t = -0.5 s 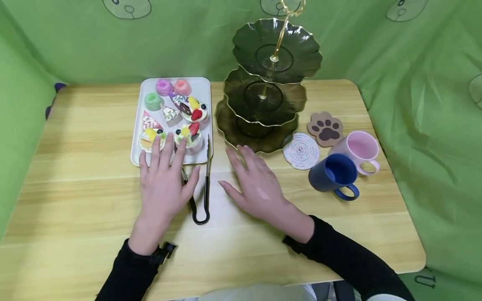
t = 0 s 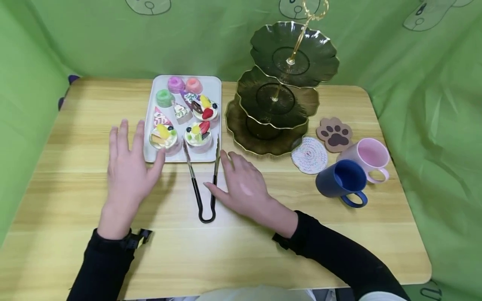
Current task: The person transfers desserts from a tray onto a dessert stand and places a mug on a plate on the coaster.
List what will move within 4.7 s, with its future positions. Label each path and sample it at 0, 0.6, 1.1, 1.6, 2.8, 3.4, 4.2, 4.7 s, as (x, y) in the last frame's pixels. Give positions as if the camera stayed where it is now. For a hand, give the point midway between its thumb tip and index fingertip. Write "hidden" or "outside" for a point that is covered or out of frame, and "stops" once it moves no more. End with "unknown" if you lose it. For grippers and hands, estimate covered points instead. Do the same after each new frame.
black-handled metal tongs: (204, 180) (202, 177) (200, 176) (212, 170) (224, 161) (223, 162) (225, 157) (240, 156)
cupcake with strawberry and kiwi: (198, 137) (198, 137) (198, 137) (198, 137) (198, 137) (198, 137) (196, 136) (209, 128)
left hand: (156, 136) (154, 147) (156, 154) (155, 157) stops
right hand: (217, 167) (209, 173) (206, 186) (220, 183) (232, 165) (231, 164) (232, 160) (246, 158)

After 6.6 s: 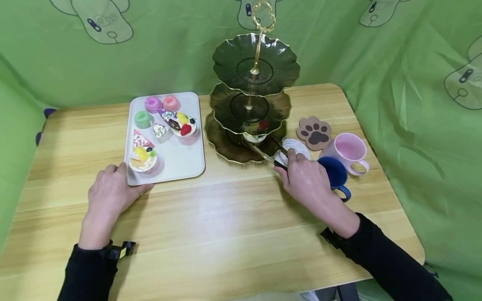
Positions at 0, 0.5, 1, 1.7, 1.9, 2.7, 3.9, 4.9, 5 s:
black-handled metal tongs: (278, 156) (280, 152) (282, 145) (282, 142) (284, 143) (272, 171) (215, 149) (203, 144) (203, 143)
cupcake with strawberry and kiwi: (255, 132) (260, 127) (261, 121) (260, 119) (260, 117) (260, 117) hidden hidden hidden
right hand: (285, 160) (287, 155) (287, 147) (287, 146) (290, 146) (279, 172) (223, 150) (210, 143) (209, 143)

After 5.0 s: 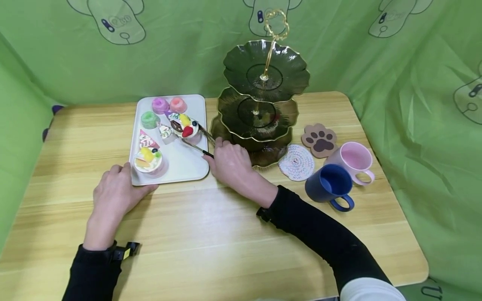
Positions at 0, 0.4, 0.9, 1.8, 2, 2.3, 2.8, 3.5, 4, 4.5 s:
black-handled metal tongs: (209, 145) (208, 147) (222, 148) (247, 145) (250, 145) (253, 144) (254, 145) (262, 157) (271, 171) (225, 181)
cupcake with strawberry and chocolate: (185, 128) (184, 128) (198, 127) (226, 127) (231, 128) (234, 128) (236, 130) (236, 135) stops
right hand: (215, 146) (215, 146) (228, 148) (255, 157) (258, 157) (261, 158) (261, 156) (270, 158) (276, 178) (231, 181)

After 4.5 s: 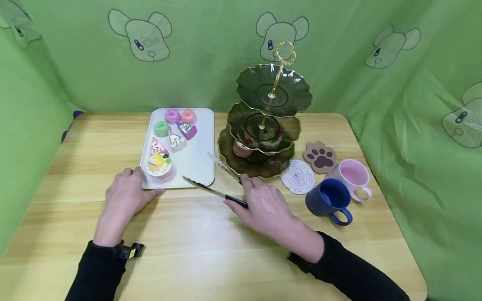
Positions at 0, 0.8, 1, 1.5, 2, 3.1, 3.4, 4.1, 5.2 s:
black-handled metal tongs: (231, 186) (194, 179) (192, 179) (192, 179) (201, 177) (267, 182) (278, 181) (284, 178) (287, 180)
cupcake with yellow fruit and wafer: (159, 166) (159, 166) (159, 166) (161, 163) (169, 160) (237, 159) (249, 159) (259, 158) (256, 159)
right hand: (237, 186) (201, 181) (197, 180) (197, 179) (207, 179) (271, 187) (281, 188) (288, 185) (292, 188)

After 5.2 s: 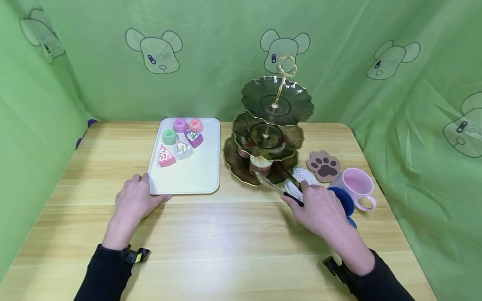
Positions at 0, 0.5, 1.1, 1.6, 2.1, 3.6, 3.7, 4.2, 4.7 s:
black-handled metal tongs: (290, 186) (275, 191) (223, 163) (212, 154) (208, 151) (224, 150) (229, 151) (266, 156) (305, 158)
purple cake slice: (194, 138) (194, 138) (194, 138) (194, 138) (194, 138) (201, 131) (206, 130) (240, 130) (279, 131)
right hand: (295, 195) (278, 194) (231, 166) (219, 160) (213, 159) (230, 155) (235, 153) (273, 159) (312, 171)

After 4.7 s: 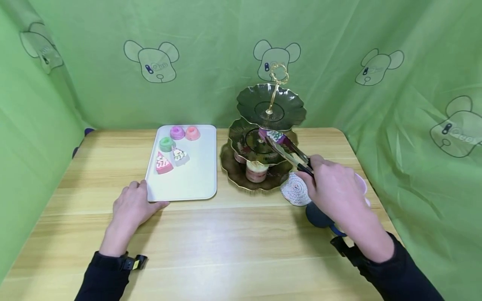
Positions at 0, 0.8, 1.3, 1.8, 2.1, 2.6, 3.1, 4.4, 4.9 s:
black-handled metal tongs: (299, 161) (300, 151) (294, 146) (291, 142) (290, 143) (303, 148) (294, 172) (201, 169) (199, 167)
right hand: (307, 174) (308, 163) (300, 155) (298, 153) (297, 153) (309, 153) (299, 183) (210, 172) (206, 171)

